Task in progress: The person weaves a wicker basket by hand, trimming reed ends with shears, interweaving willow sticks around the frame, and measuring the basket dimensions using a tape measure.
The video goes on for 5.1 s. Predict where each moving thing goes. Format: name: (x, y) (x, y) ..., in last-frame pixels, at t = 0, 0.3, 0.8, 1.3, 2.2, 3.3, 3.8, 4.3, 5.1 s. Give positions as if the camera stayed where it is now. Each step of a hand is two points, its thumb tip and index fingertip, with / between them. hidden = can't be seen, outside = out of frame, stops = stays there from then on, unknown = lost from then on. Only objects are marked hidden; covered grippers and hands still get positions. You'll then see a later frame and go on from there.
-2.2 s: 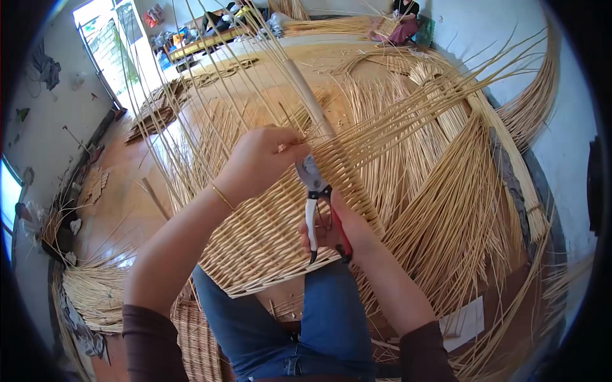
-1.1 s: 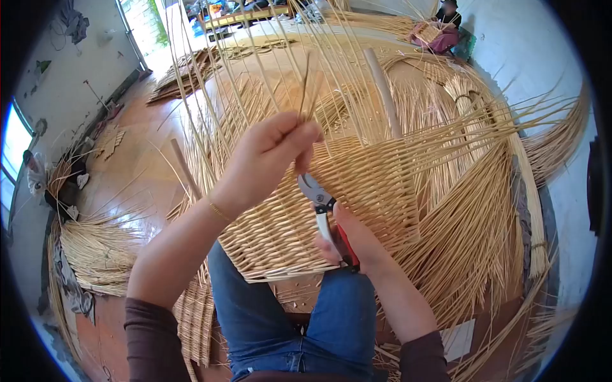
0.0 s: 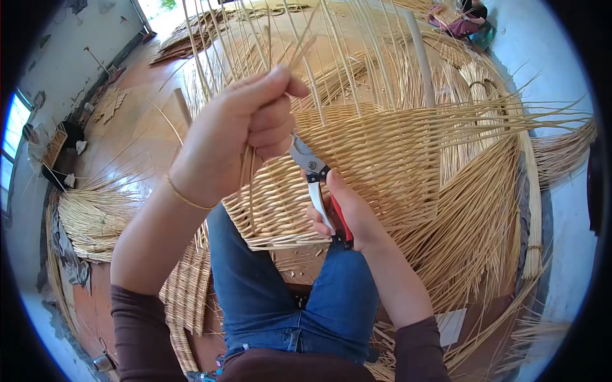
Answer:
wicker basket: (339, 172) (339, 172) (324, 175) (315, 177) (321, 169) (350, 136) (344, 137) (359, 149) (348, 130)
red and white pruning shears: (320, 181) (307, 207) (291, 192) (274, 200) (418, 278) stops
yellow tape measure: hidden hidden hidden hidden (410, 277) (410, 277) (410, 277) (410, 277) (398, 285)
left hand: (274, 66)/(302, 88) (269, 105)/(279, 94) (275, 138)/(270, 134) (240, 151)/(238, 144) (231, 201)/(217, 172) (303, 162)/(286, 153) (340, 137)/(345, 124) (377, 143)/(387, 138) (380, 181)/(393, 161)
right hand: (335, 173)/(302, 180) (320, 201)/(287, 208) (304, 188)/(270, 193) (278, 193)/(251, 207) (411, 271)/(429, 270) (404, 176)/(399, 170) (384, 198)/(381, 183) (388, 293)/(389, 291) (382, 289)/(396, 279)

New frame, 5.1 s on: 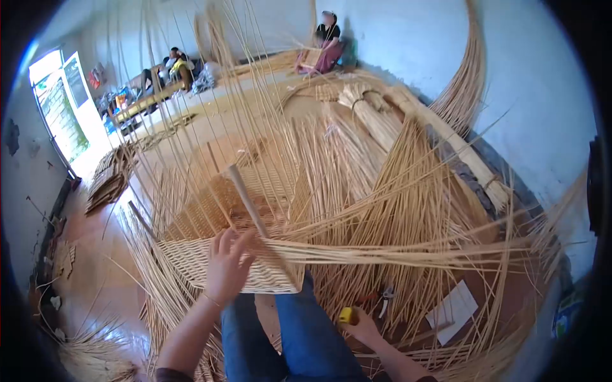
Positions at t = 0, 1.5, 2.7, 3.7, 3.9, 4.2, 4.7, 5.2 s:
wicker basket: (239, 224) (242, 232) (242, 232) (212, 246) (203, 252) (184, 256) (180, 252) (196, 239)
yellow tape measure: (348, 316) (269, 281) (342, 175) (336, 348) (329, 342) (332, 332) (265, 276) (304, 191)
left hand: (251, 257)/(249, 240) (146, 262)/(149, 263) (124, 213)/(127, 210) (215, 213)/(216, 188) (197, 214)/(196, 194) (150, 249)/(163, 246) (114, 213)/(121, 217) (119, 207)/(125, 210)
right hand: (339, 326)/(350, 312) (287, 280)/(302, 258) (327, 171)/(337, 170) (326, 338)/(328, 340) (318, 329)/(319, 331) (316, 314)/(318, 319) (255, 246)/(261, 243) (274, 183)/(286, 182)

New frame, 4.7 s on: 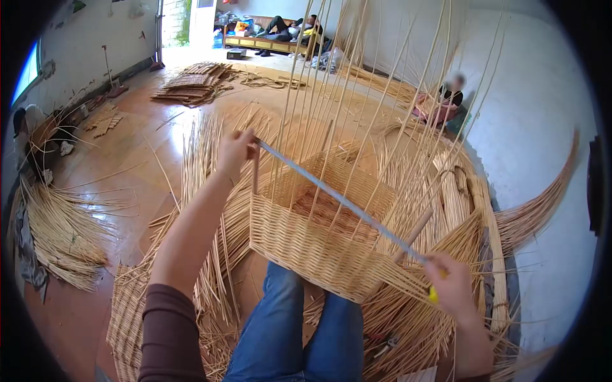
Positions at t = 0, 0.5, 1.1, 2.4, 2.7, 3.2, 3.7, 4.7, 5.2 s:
wicker basket: (322, 224) (352, 224) (352, 224) (356, 232) (348, 235) (317, 220) (307, 219) (317, 218) (317, 217)
yellow tape measure: (434, 292) (456, 246) (455, 234) (486, 282) (484, 256) (436, 283) (450, 274) (426, 177) (421, 175)
left hand: (255, 133)/(258, 142) (253, 129)/(255, 136) (254, 129)/(252, 138) (416, 227)/(407, 231) (357, 198)/(345, 206) (252, 184)/(251, 189) (230, 176)/(236, 175) (221, 167)/(221, 167) (219, 168)/(220, 167)
right hand: (430, 266)/(428, 265) (454, 228)/(454, 231) (456, 221)/(457, 226) (482, 266)/(481, 267) (474, 251)/(473, 251) (428, 267)/(428, 271) (442, 256)/(442, 259) (431, 166)/(432, 168) (428, 165)/(429, 168)

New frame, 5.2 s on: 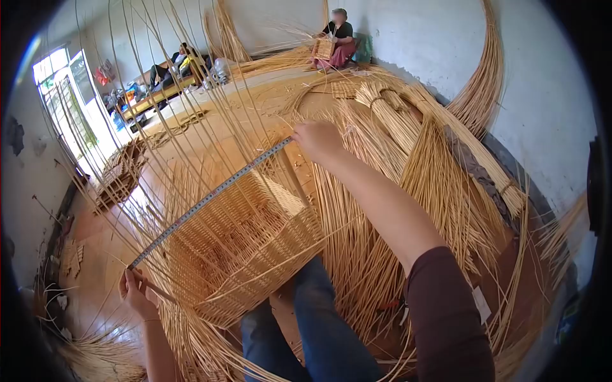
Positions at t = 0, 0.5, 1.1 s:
wicker basket: (239, 248) (248, 256) (260, 260)
yellow tape measure: (308, 143) (349, 313) (378, 312)
left hand: (126, 272)/(128, 269) (119, 268)/(124, 259) (127, 240)/(128, 227)
right hand: (293, 137)/(300, 137) (338, 305)/(337, 302) (409, 330)/(409, 327)

